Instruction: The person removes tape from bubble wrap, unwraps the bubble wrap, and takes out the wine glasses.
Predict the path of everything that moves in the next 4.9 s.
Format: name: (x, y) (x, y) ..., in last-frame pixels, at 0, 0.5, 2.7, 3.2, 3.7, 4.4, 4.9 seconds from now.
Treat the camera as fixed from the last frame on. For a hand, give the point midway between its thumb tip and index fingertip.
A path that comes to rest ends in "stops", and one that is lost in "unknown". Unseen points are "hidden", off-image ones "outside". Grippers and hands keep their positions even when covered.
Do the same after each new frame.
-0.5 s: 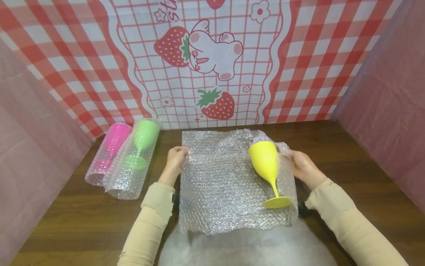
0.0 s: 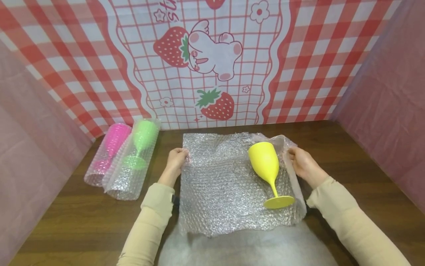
bubble wrap sheet: (240, 184) (244, 183) (246, 179) stops
right hand: (286, 150) (285, 141) (303, 152) (307, 151) (312, 148) (311, 137) (297, 135)

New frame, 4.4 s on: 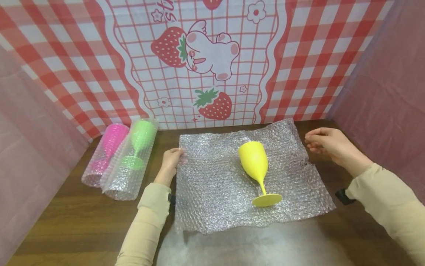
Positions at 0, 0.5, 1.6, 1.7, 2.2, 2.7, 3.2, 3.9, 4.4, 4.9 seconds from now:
yellow wine glass: (256, 168) (256, 168) (256, 168) (256, 168) (256, 167) (256, 167) (256, 168) (259, 167) (262, 163) (265, 159)
right hand: (307, 136) (294, 134) (267, 148) (266, 149) (262, 158) (260, 161) (262, 163) (266, 164) (269, 162) (270, 161)

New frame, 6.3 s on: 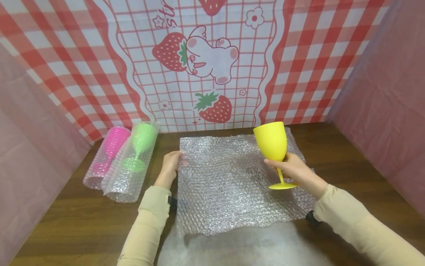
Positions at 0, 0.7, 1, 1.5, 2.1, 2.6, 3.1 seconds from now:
yellow wine glass: (274, 150) (284, 142) (289, 139) (297, 134) (312, 133) (319, 132) (328, 131)
right hand: (273, 160) (284, 151) (288, 149) (299, 144) (311, 143) (312, 142) (317, 143)

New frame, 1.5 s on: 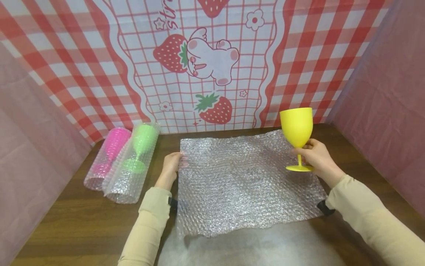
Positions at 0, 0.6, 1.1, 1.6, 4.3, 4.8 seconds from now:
yellow wine glass: (297, 135) (313, 134) (320, 134) (328, 133) (337, 127) (338, 127)
right hand: (299, 146) (312, 144) (313, 144) (318, 144) (336, 139) (336, 140)

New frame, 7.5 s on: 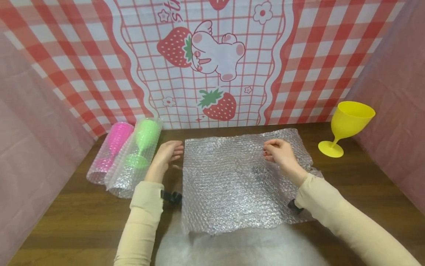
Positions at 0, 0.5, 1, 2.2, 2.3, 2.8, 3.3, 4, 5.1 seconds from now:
bubble-wrapped green wine glass: (136, 158) (136, 158) (136, 158) (136, 158) (136, 158) (136, 158) (138, 158) (140, 159) (148, 157)
left hand: (185, 142) (177, 136) (165, 131) (127, 132) (126, 133) (126, 138) (127, 143) (137, 148) (142, 143)
right hand: (268, 145) (241, 149) (217, 153) (187, 160) (184, 162) (169, 171) (157, 177) (151, 176) (156, 163)

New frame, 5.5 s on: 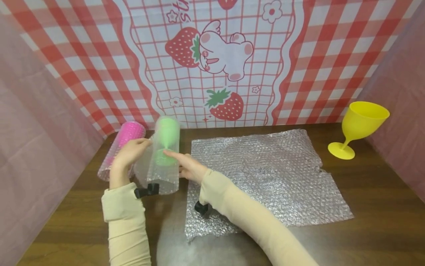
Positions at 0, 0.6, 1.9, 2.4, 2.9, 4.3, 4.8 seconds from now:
bubble-wrapped green wine glass: (164, 155) (180, 154) (209, 160) (221, 163) (231, 171) (245, 191) (244, 191)
left hand: (156, 140) (172, 139) (207, 141) (217, 143) (226, 148) (235, 153) (236, 151)
right hand: (169, 154) (186, 143) (215, 147) (227, 153) (235, 161) (252, 180) (254, 162)

